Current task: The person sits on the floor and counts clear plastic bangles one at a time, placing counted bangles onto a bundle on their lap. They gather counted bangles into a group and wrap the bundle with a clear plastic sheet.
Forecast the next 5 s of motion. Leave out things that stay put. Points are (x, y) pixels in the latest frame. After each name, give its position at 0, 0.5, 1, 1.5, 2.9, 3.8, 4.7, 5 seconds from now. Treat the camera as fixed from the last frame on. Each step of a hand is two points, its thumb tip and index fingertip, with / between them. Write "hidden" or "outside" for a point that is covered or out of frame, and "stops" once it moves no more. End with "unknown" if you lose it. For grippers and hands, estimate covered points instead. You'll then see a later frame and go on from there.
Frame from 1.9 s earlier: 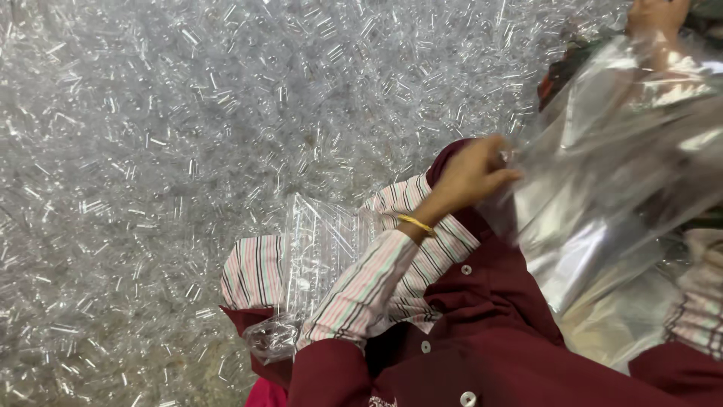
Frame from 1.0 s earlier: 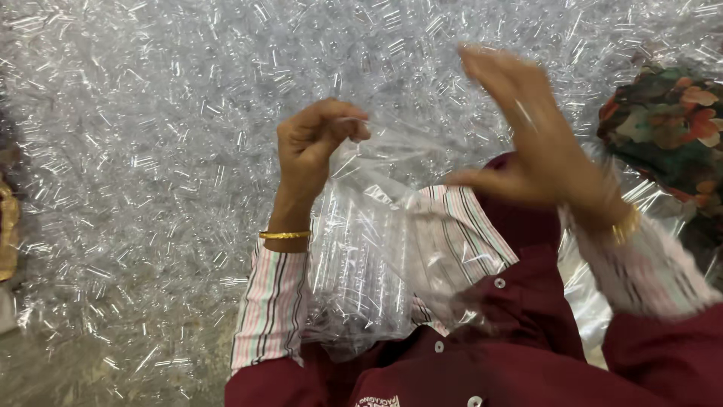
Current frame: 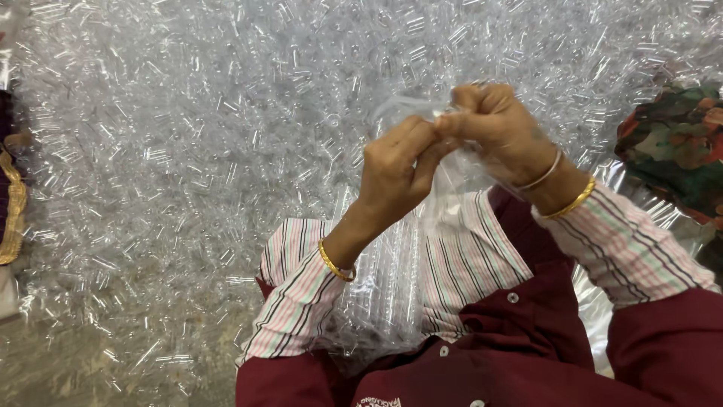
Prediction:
clear plastic bag: (441, 170) (444, 136) (388, 142) (379, 209) (438, 275) stops
left hand: (447, 141)/(438, 131) (394, 136)/(390, 134) (415, 105)/(416, 87) (370, 159)/(403, 129) (334, 103)/(309, 92) (416, 116)/(434, 76) (433, 109)/(425, 84) (366, 53)/(352, 36)
right hand: (448, 122)/(477, 133) (484, 100)/(474, 85) (376, 264)/(319, 258) (446, 148)/(458, 125) (393, 102)/(388, 76) (487, 117)/(466, 117) (506, 103)/(469, 106) (509, 105)/(465, 104)

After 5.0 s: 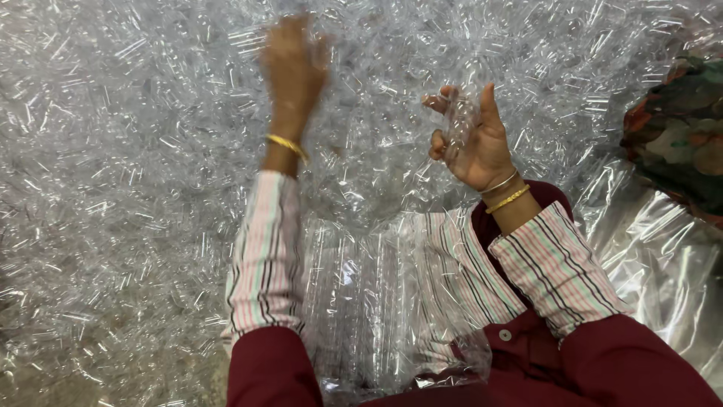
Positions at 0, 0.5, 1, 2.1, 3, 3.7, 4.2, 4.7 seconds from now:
stack of clear plastic bangles: (460, 122) (444, 134) (457, 121) (448, 105) (428, 109) (404, 138) (386, 158) (336, 204)
left hand: (327, 36)/(307, 17) (410, 118)/(395, 77) (309, 10)/outside (322, 53)/(324, 41) (324, 63)/(334, 55) (323, 100)/(316, 61) (286, 121)/(300, 96) (250, 211)/(215, 170)
right hand: (495, 87)/(445, 91) (485, 98)/(434, 106) (496, 91)/(446, 96) (488, 81)/(444, 89) (481, 83)/(438, 95) (451, 111)/(407, 125) (448, 131)/(398, 149) (398, 216)/(394, 171)

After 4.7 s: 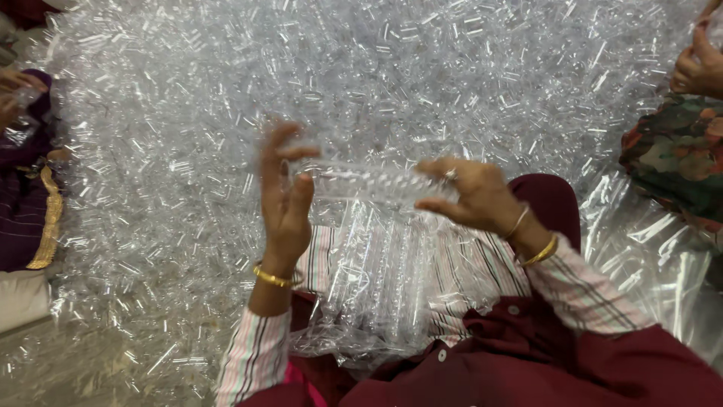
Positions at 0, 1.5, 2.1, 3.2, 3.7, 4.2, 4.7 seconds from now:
clear plastic bag: (429, 288) (369, 278) (386, 296) stops
stack of clear plastic bangles: (373, 184) (386, 254) hidden hidden hidden hidden hidden
stack of clear plastic bangles: hidden hidden hidden (411, 174) (432, 153) (416, 153) (414, 156)
left hand: (306, 174)/(288, 135) (418, 309)/(422, 289) (370, 156)/(370, 148) (382, 163)/(386, 155) (350, 135)/(350, 131) (343, 166)/(339, 143) (329, 155)/(314, 140)
right hand: (423, 207)/(422, 172) (356, 360)/(298, 334) (398, 181)/(385, 171) (412, 175)/(405, 155) (423, 162)/(425, 146) (409, 163)/(407, 156) (404, 170)/(406, 157)

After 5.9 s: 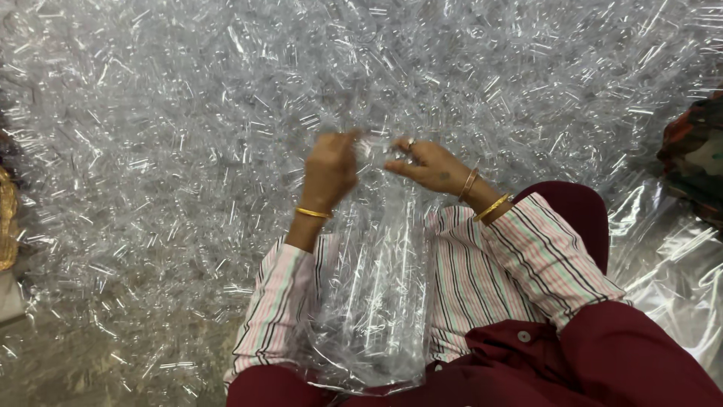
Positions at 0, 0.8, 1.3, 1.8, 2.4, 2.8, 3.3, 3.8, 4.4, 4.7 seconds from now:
stack of clear plastic bangles: (395, 153) (418, 115) (433, 109) (453, 104) (464, 100) (448, 112) (463, 99) (456, 96) (457, 97) (449, 103)
left hand: (348, 149)/(352, 133) (389, 121)/(383, 92) (394, 104)/(397, 91) (408, 126)/(411, 93) (346, 96)/(330, 74) (414, 127)/(390, 87) (388, 172)/(390, 142) (395, 100)/(370, 79) (395, 167)/(377, 149) (347, 117)/(317, 92)
right hand: (388, 167)/(390, 156) (417, 118)/(411, 103) (435, 99)/(435, 91) (476, 78)/(435, 90) (492, 73)/(449, 83) (473, 80)/(434, 95) (498, 67)/(454, 78) (484, 71)/(446, 86) (484, 69)/(444, 84) (477, 75)/(437, 89)

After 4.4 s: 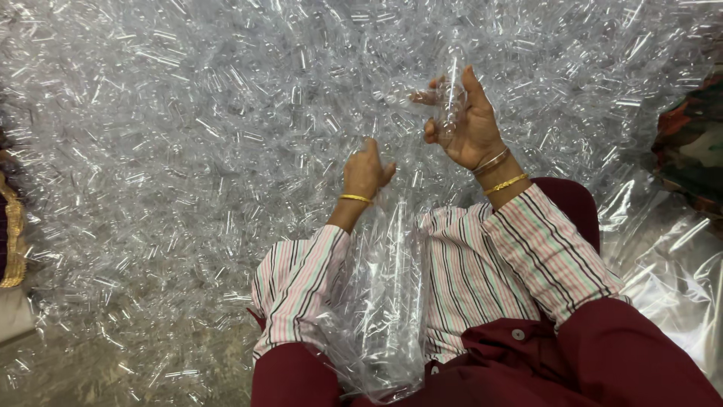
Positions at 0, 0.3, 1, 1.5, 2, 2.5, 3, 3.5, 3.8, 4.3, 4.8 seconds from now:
clear plastic bag: (378, 308) (378, 308) (378, 308) (378, 308) (378, 308) (378, 308) (378, 308) (363, 322) (365, 274) (371, 280) (375, 308)
stack of clear plastic bangles: (448, 96) (441, 102) (440, 106) (418, 113) (385, 129) (326, 189) (341, 241) (340, 303) (373, 242) (386, 246) hidden
left hand: (392, 168)/(374, 151) (340, 122)/(309, 98) (372, 174)/(373, 150) (340, 100)/(309, 87) (308, 113)/(337, 93) (251, 205)/(212, 151) (337, 288)/(315, 256) (316, 347)/(295, 321) (354, 306)/(352, 282) (386, 334)/(383, 306) (275, 192)/(259, 179)
right hand: (473, 67)/(434, 84) (466, 73)/(428, 89) (468, 73)/(427, 88) (452, 82)/(414, 100) (434, 107)/(388, 125) (394, 209)/(382, 192) (369, 365)/(353, 365) (411, 273)/(371, 264) (358, 367)/(298, 342) (345, 392)/(284, 374) (388, 156)/(395, 140)

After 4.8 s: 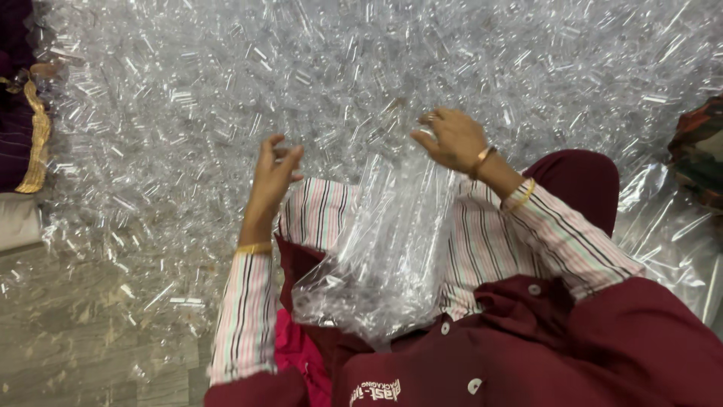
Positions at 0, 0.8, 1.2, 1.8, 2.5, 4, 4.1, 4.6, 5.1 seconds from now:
stack of clear plastic bangles: hidden hidden (422, 133) (420, 121) (446, 119) (431, 123) (425, 130) (427, 121) (464, 108)
left hand: (298, 150)/(282, 138) (393, 122)/(387, 91) (402, 98)/(365, 82) (416, 109)/(387, 71) (396, 125)/(389, 96) (329, 107)/(318, 82) (341, 92)/(319, 76) (372, 96)/(332, 65) (355, 119)/(367, 80)
right hand: (412, 135)/(420, 122) (439, 174)/(434, 142) (427, 143)/(431, 109) (421, 146)/(418, 111) (457, 103)/(441, 103) (425, 132)/(420, 112) (417, 138)/(412, 119) (439, 115)/(415, 124) (496, 85)/(459, 86)

